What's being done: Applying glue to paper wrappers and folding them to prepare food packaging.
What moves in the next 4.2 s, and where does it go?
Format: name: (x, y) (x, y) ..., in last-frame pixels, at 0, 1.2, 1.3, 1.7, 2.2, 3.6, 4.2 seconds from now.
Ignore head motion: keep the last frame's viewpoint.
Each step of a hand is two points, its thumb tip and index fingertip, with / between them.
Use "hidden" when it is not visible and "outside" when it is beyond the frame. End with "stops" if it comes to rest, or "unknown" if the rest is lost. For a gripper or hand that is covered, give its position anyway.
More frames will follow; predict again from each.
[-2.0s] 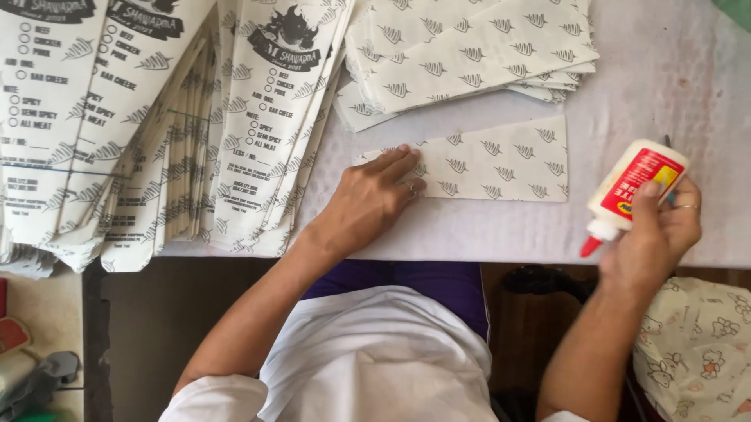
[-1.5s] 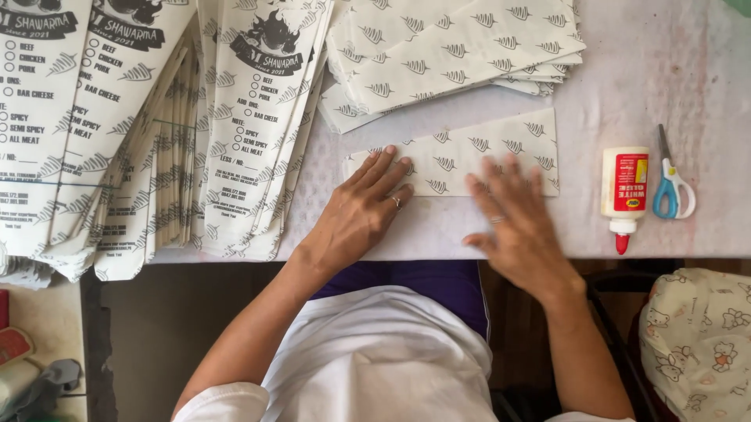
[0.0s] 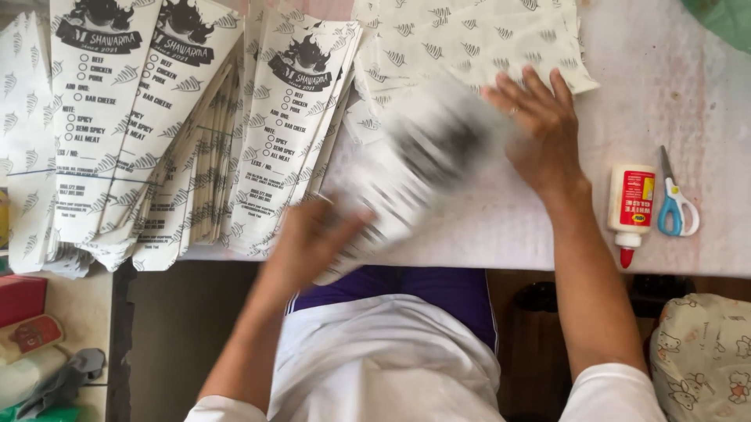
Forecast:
white glue bottle with red cap: (631, 206) (609, 221) (568, 219) (589, 218) (637, 226) (629, 207) (629, 205)
printed paper shawarma wrapper: (399, 176) (287, 128) stops
printed paper shawarma wrapper: (481, 68) (478, 175) stops
left hand: (368, 221)/(344, 235) (423, 186)/(428, 188) (426, 177)/(419, 185) (422, 167)/(408, 176) (422, 167)/(408, 175) (423, 201)/(420, 204) (401, 206)/(415, 206)
right hand: (502, 109)/(487, 95) (599, 227)/(626, 219) (558, 225)/(591, 220) (575, 219)/(609, 211) (629, 224)/(676, 211) (640, 196)/(675, 173) (528, 204)/(527, 206)

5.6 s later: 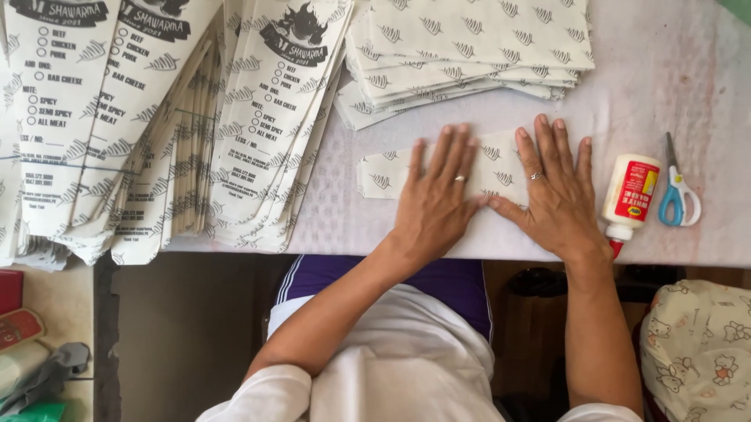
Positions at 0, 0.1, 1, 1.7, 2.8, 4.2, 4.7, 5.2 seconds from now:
white glue bottle with red cap: (631, 197) (631, 197) (631, 197) (631, 199) (661, 214) (525, 187) (638, 185) (645, 194)
printed paper shawarma wrapper: (472, 168) (468, 168) (441, 233) (266, 108) stops
printed paper shawarma wrapper: hidden hidden (467, 50) (480, 166) (485, 171) (473, 162) stops
left hand: (491, 198)/(472, 139) (475, 217)/(436, 142) (396, 245)/(415, 231) (428, 205)/(424, 185) (413, 163)/(408, 170) (412, 174)/(415, 172) (402, 187)/(404, 188) (408, 190)/(409, 191)
right hand: (487, 203)/(522, 130) (491, 204)/(535, 127) (505, 86)/(499, 56) (622, 202)/(684, 179) (646, 208)/(691, 211) (522, 193)/(557, 176) (642, 185)/(650, 173) (516, 201)/(510, 201)

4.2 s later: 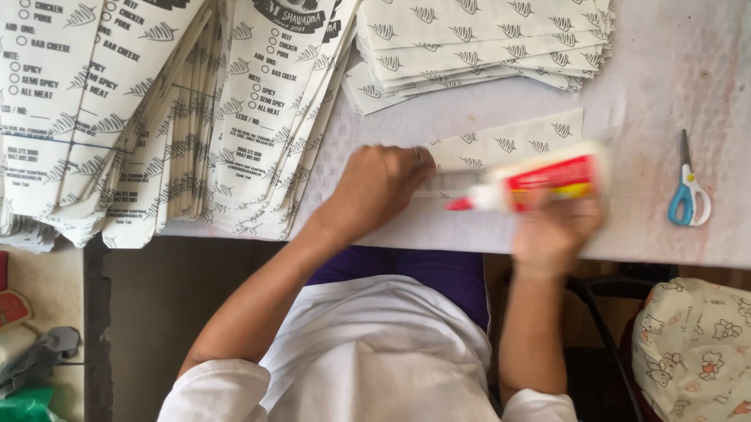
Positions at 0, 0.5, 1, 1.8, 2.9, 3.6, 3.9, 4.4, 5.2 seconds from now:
white glue bottle with red cap: (540, 183) (656, 184) (668, 194) (668, 194) (668, 194) (668, 194) (668, 194) (668, 194) (656, 209)
printed paper shawarma wrapper: (487, 155) (482, 162) (481, 160) (482, 158) (470, 159) (472, 208) (338, 111) (278, 101) (278, 101)
printed paper shawarma wrapper: hidden hidden hidden hidden hidden hidden (491, 22) (477, 146) (488, 147)
left hand: (422, 165)/(425, 163) (410, 178)/(413, 179) (418, 182)/(418, 183) (431, 206)/(434, 179) (377, 168)/(359, 126) (427, 239)/(455, 217) (285, 135)/(272, 88) (414, 171)/(419, 134) (420, 149)/(424, 164)
right hand: (535, 188)/(571, 172) (658, 184)/(668, 172) (528, 196)/(523, 197) (523, 194)/(501, 187) (508, 200)/(577, 121) (575, 164)/(611, 123) (507, 56)/outside (493, 187)/(497, 162) (635, 210)/(672, 207)

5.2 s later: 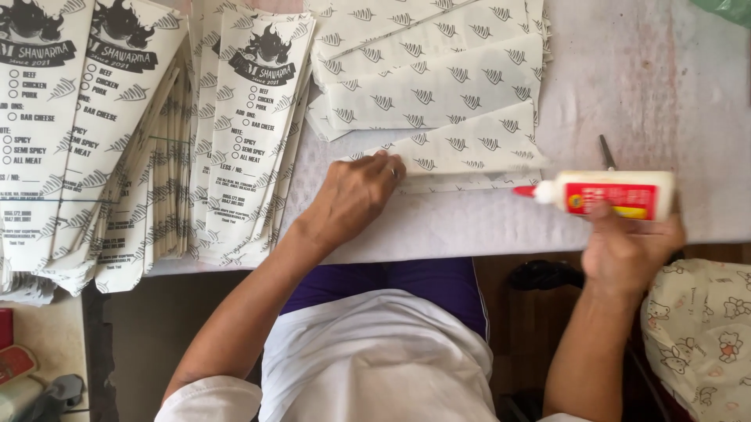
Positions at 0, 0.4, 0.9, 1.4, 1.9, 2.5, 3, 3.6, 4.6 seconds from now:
white glue bottle with red cap: (604, 196) (558, 187) (627, 190) (501, 181) (425, 176) (591, 182) stops
printed paper shawarma wrapper: (446, 156) (448, 157) (448, 158) (440, 156) (449, 145) (447, 155) (446, 154) (439, 169) (423, 183)
left hand: (383, 164)/(389, 178) (391, 150)/(372, 161) (390, 149)/(369, 159) (386, 138)/(383, 139) (391, 139)/(391, 141) (409, 194)/(422, 168) (424, 207)/(430, 167) (416, 222)/(422, 181) (468, 202)/(470, 163)
right hand: (594, 198)/(628, 192) (545, 191)/(582, 180) (616, 187)/(655, 189) (488, 186)/(528, 170) (425, 183)/(457, 160) (610, 177)/(614, 152) (432, 242)/(454, 178) (459, 235)/(472, 182) (476, 201)/(494, 150)

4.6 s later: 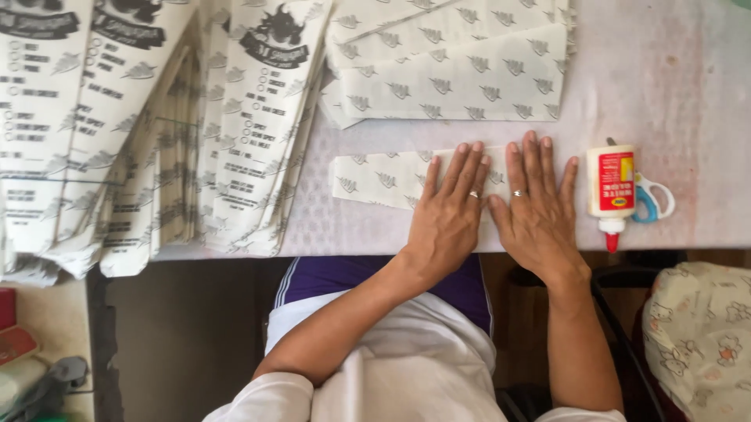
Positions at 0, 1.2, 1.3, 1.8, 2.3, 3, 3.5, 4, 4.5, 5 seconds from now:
white glue bottle with red cap: (611, 189) (611, 189) (611, 189) (611, 189) (634, 184) (666, 177) (523, 187) (645, 208) (546, 190) (408, 169)
printed paper shawarma wrapper: (437, 177) (456, 208) (410, 217) (255, 114) (253, 128) stops
printed paper shawarma wrapper: (455, 84) (455, 84) (455, 84) (455, 81) (463, 154) (465, 156) (473, 155) (470, 157) (462, 154) (472, 152)
left hand: (482, 199)/(486, 158) (372, 245)/(407, 222) (368, 235)/(360, 238) (316, 139)/(299, 146) (422, 188)/(427, 168) (410, 171)/(423, 171) (413, 147)/(412, 145) (418, 149)/(410, 152) (416, 144)/(417, 138) (416, 137)/(418, 136)
right hand: (490, 197)/(512, 146) (494, 120)/(508, 67) (477, 129)/(487, 71) (548, 79)/(582, 60) (559, 164)/(567, 150) (627, 192)/(662, 172) (494, 197)/(532, 181) (627, 202)/(661, 201) (525, 194)/(565, 179) (386, 179)/(416, 158)

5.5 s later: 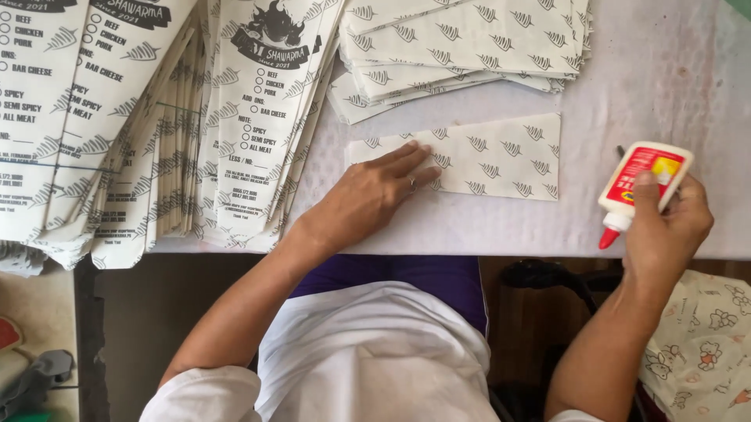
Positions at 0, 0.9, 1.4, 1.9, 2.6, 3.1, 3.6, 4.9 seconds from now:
white glue bottle with red cap: (641, 188) (630, 183) (630, 183) (630, 183) (630, 183) (626, 185) (528, 201) (500, 192)
printed paper shawarma wrapper: (466, 158) (463, 158) (460, 158) (463, 220) (269, 113) (262, 122) stops
printed paper shawarma wrapper: (467, 39) (467, 39) (467, 39) (467, 39) (455, 163) (460, 161) (466, 161) (464, 156)
left hand: (406, 181)/(437, 169) (404, 212)/(371, 153) (464, 217)/(446, 150) (422, 249)/(435, 236) (277, 135)/(262, 122) (420, 190)/(418, 174) (416, 147)/(406, 152) (413, 137)/(407, 139)
right hand: (644, 173)/(657, 168) (518, 212)/(566, 156) (498, 163)/(538, 105) (524, 76)/(532, 38) (514, 200)/(526, 173) (602, 193)/(646, 178) (511, 210)/(552, 199) (484, 200)/(530, 189)

